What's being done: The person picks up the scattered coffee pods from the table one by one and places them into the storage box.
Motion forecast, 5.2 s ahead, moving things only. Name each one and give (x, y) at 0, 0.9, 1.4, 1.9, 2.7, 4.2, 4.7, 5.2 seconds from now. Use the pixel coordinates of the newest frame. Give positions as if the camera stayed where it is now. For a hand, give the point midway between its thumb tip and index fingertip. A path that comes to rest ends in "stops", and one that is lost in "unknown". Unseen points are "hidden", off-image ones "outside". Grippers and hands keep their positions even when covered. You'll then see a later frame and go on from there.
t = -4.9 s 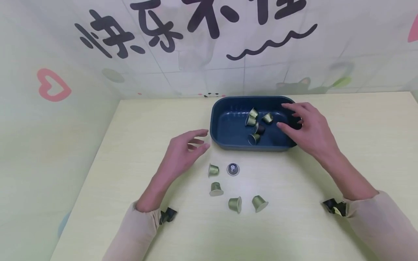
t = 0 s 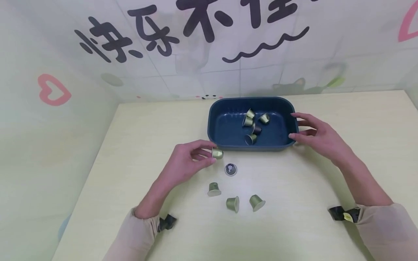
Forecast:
green coffee pod: (217, 153) (220, 140) (221, 133) (226, 128) (230, 123) (240, 124) (242, 125) (246, 124)
left hand: (210, 155) (213, 142) (215, 135) (219, 130) (225, 125) (236, 125) (238, 127) (242, 126)

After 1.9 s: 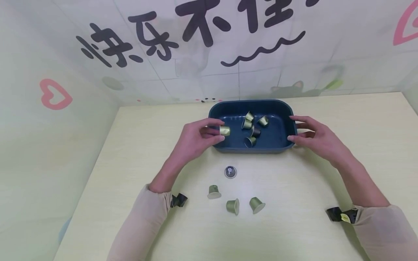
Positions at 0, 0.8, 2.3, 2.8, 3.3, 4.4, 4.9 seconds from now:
green coffee pod: (225, 130) (229, 126) (238, 125) (241, 127) (244, 126) (249, 127) (250, 131)
left hand: (218, 133) (224, 128) (235, 128) (237, 129) (241, 129) (244, 129) (244, 130)

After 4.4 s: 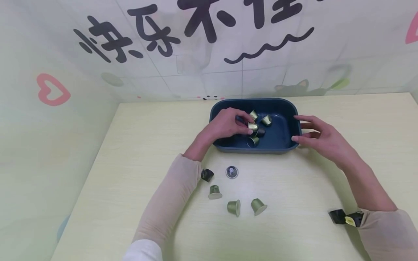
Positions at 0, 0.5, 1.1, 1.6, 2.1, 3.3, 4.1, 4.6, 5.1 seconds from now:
green coffee pod: (253, 127) (254, 131) (255, 135) stops
left hand: (247, 128) (247, 130) (246, 133) (247, 128) (248, 126) (243, 139) (235, 155) (225, 165) (221, 175)

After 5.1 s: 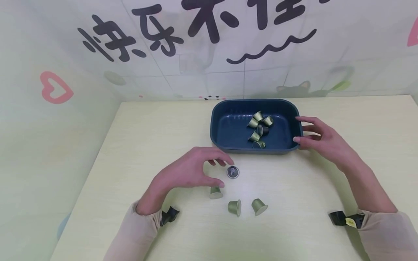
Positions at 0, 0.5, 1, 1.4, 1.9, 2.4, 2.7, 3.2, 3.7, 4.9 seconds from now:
green coffee pod: (216, 192) (216, 192) (216, 192) (216, 192) (217, 192) (218, 190) (218, 188) (219, 185) (220, 178) (223, 154)
left hand: (223, 175) (218, 185) (216, 191) (214, 193) (213, 194) (212, 193) (213, 192) (214, 189) (215, 181) (219, 156)

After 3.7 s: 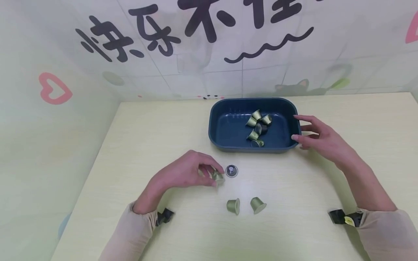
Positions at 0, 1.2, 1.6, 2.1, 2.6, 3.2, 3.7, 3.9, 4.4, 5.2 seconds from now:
green coffee pod: (218, 177) (221, 153) (223, 143) (226, 131) (230, 126) (235, 125) (240, 124) (240, 123) (242, 125) (243, 129)
left hand: (213, 180) (217, 155) (217, 143) (220, 132) (225, 127) (230, 127) (234, 124) (235, 125) (238, 126) (239, 130)

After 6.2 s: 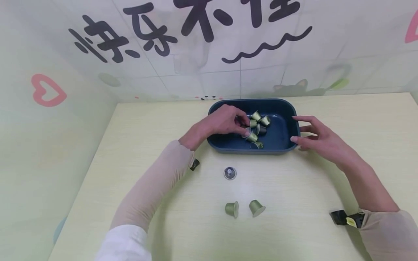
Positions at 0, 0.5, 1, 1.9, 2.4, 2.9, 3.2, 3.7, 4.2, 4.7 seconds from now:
left hand: (243, 130) (245, 129) (246, 129) (244, 139) (240, 147) (239, 157) (238, 163) (237, 172) (231, 177) (227, 177)

